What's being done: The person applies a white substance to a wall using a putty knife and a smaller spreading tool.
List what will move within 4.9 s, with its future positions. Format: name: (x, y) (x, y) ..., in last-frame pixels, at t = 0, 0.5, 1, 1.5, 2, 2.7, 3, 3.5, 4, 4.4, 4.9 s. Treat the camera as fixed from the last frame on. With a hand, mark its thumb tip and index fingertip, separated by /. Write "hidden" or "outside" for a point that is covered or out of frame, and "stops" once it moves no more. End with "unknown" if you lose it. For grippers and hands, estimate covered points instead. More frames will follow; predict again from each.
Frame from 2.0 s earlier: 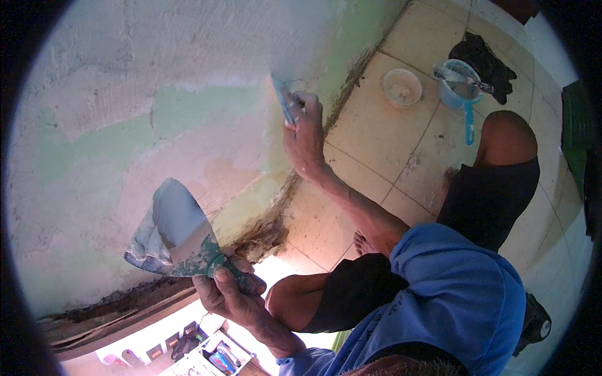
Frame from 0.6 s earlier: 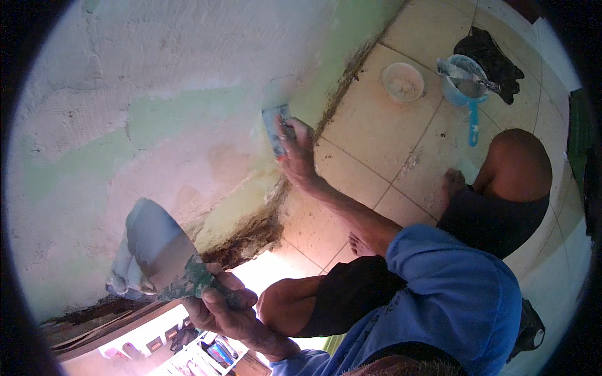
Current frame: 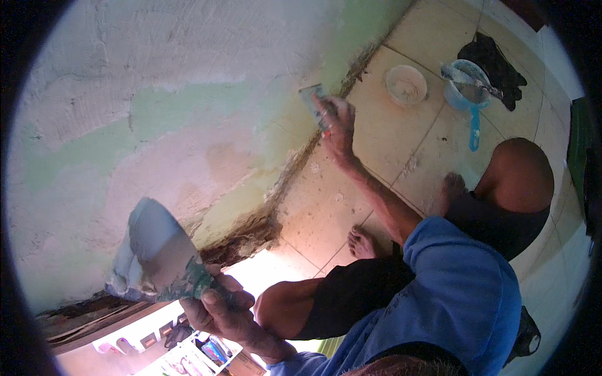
wide metal putty knife with green handle: (165, 265) (163, 279) (168, 268) (182, 247) (179, 248) (180, 242) (207, 209) (209, 210) (177, 234) (180, 277) (187, 280)
small rectangular scraper with orange edge: (316, 106) (321, 110) (286, 131) (309, 75) (326, 74) (307, 115) (314, 113) (237, 193) (306, 90) (116, 69) (73, 129)
left hand: (201, 291)/(193, 271) (199, 297)/(177, 282) (202, 293)/(201, 274) (213, 275)/(212, 257) (211, 277)/(210, 260) (214, 269)/(212, 254) (229, 245)/(227, 233) (237, 239)/(237, 232) (210, 263)/(208, 251) (214, 306)/(218, 283) (213, 311)/(223, 287)
right hand: (323, 119)/(313, 97) (328, 120)/(324, 97) (297, 138)/(297, 111) (304, 90)/(311, 71) (319, 92)/(322, 83) (310, 124)/(311, 113) (323, 123)/(318, 106) (259, 206)/(225, 196) (312, 104)/(309, 94) (154, 43)/(85, 66) (86, 116)/(61, 129)

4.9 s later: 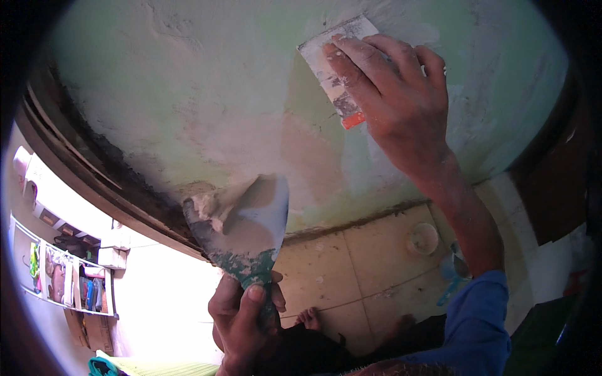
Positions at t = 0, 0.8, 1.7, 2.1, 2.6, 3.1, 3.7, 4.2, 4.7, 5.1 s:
wide metal putty knife with green handle: (245, 240) (234, 235) (241, 233) (246, 238) (245, 238) (241, 240) (258, 226) (280, 230) (267, 222) (268, 229)
small rectangular scraper with orange edge: (342, 71) (365, 149) (362, 123) (387, 94) (421, 117) (398, 129) (376, 128) (327, 212) (436, 128) (435, 126)
left hand: (254, 283)/(267, 271) (244, 284)/(253, 267) (251, 282)/(265, 270) (256, 288)/(267, 270) (252, 284)/(266, 271) (253, 283)/(265, 272) (268, 272)/(277, 259) (294, 264)/(300, 254) (277, 266)/(284, 255) (283, 276)/(288, 263)
right hand: (355, 83)/(344, 58) (369, 160)/(359, 134) (365, 141)/(353, 110) (383, 116)/(385, 82) (399, 133)/(417, 96) (387, 139)/(397, 109) (370, 156)/(372, 128) (336, 237)/(320, 216) (427, 150)/(445, 118) (431, 141)/(446, 114)

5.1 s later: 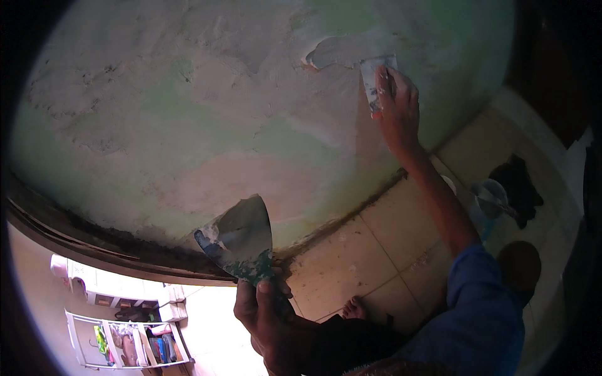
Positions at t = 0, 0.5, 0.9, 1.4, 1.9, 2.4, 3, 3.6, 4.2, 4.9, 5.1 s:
small rectangular scraper with orange edge: (378, 85) (343, 95) (368, 73) (350, 95) (381, 62) (355, 115) (362, 95) (375, 61) (388, 82) (334, 123) (376, 107)
right hand: (385, 100)/(380, 68) (343, 118)/(335, 85) (367, 100)/(365, 63) (352, 108)/(336, 84) (387, 77)/(374, 40) (360, 120)/(344, 96) (364, 109)/(349, 78) (377, 86)/(364, 53) (390, 97)/(383, 70) (346, 141)/(334, 111) (384, 124)/(375, 90)

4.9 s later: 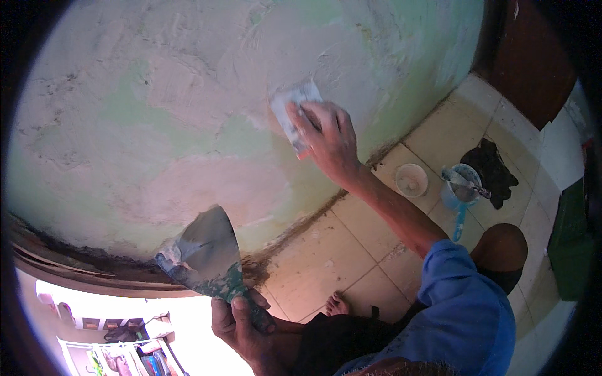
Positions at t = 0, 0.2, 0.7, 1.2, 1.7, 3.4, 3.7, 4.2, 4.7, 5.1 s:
wide metal putty knife with green handle: (209, 263) (207, 265) (205, 266) (207, 263) (210, 263) (221, 254) (223, 255) (227, 249) (227, 250) (221, 257)
small rectangular scraper with orange edge: (297, 117) (341, 96) (338, 98) (324, 70) (369, 55) (295, 111) (306, 109) (341, 96) (384, 89) (377, 97)
left hand: (233, 295)/(240, 285) (233, 297)/(240, 288) (235, 302)/(239, 289) (233, 299)/(237, 287) (234, 296)/(241, 286) (244, 287)/(247, 274) (245, 285)/(246, 273) (251, 280)/(254, 273) (251, 281)/(254, 272) (244, 292)/(247, 284)
right hand: (311, 135)/(295, 103) (351, 114)/(340, 79) (341, 114)/(337, 89) (334, 86)/(325, 54) (369, 82)/(364, 46) (305, 131)/(285, 110) (313, 125)/(295, 111) (350, 111)/(332, 102) (385, 104)/(377, 85) (372, 110)/(378, 88)

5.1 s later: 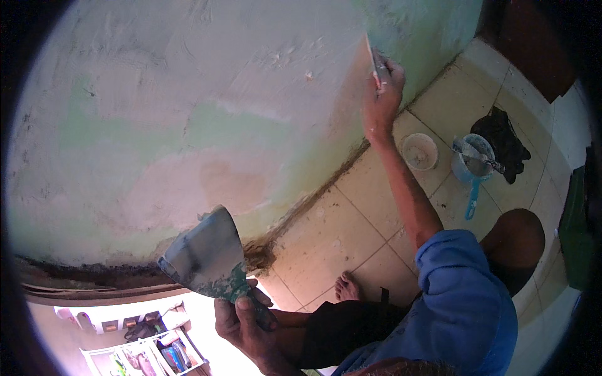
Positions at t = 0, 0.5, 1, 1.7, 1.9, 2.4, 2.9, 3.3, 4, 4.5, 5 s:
wide metal putty knife with green handle: (211, 261) (208, 271) (204, 273) (202, 278) (208, 271) (222, 247) (284, 254) (260, 220) (228, 239) (201, 260) (213, 273)
small rectangular scraper with orange edge: (374, 62) (303, 122) (388, 41) (276, 90) (271, 116) (334, 111) (292, 207) (334, 138) (334, 150) (328, 165) (326, 60)
left hand: (238, 298)/(242, 286) (235, 305)/(240, 291) (234, 308)/(238, 294) (230, 311)/(234, 295) (233, 304)/(236, 290) (233, 281)/(250, 269) (273, 272)/(293, 267) (268, 257)/(264, 239) (244, 270)/(240, 261) (225, 289)/(229, 282) (233, 304)/(231, 289)
right hand: (371, 77)/(375, 52) (309, 141)/(296, 112) (383, 58)/(387, 53) (290, 107)/(271, 75) (286, 131)/(260, 104) (344, 124)/(338, 101) (320, 199)/(303, 199) (348, 153)/(345, 149) (356, 149)/(319, 146) (358, 143)/(310, 155) (343, 87)/(318, 64)

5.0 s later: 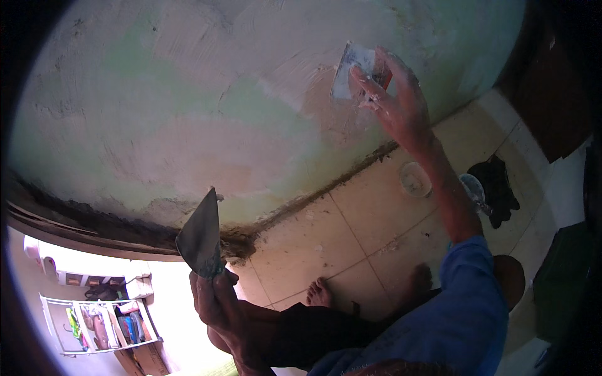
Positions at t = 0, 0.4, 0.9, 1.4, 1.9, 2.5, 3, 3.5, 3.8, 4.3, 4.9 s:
wide metal putty knife with green handle: (202, 243) (204, 247) (201, 253) (196, 261) (197, 264) (200, 261) (203, 260) (200, 264) stops
small rectangular scraper with orange edge: (360, 73) (362, 51) (422, 76) (418, 60) (366, 64) (385, 72) (325, 113) (342, 71) (361, 78) (317, 117) (299, 125)
left hand: (214, 278)/(216, 263) (218, 282)/(219, 269) (212, 288)/(216, 272) (206, 294)/(209, 277) (206, 296)/(209, 279) (210, 295)/(212, 277) (213, 294)/(215, 278) (211, 298)/(214, 281) stops
right hand: (367, 102)/(354, 74) (383, 70)/(355, 54) (404, 90)/(418, 68) (418, 72)/(425, 58) (355, 80)/(373, 49) (377, 91)/(384, 61) (344, 120)/(342, 87) (345, 92)/(348, 60) (354, 95)/(363, 62) (334, 127)/(324, 95) (315, 136)/(302, 105)

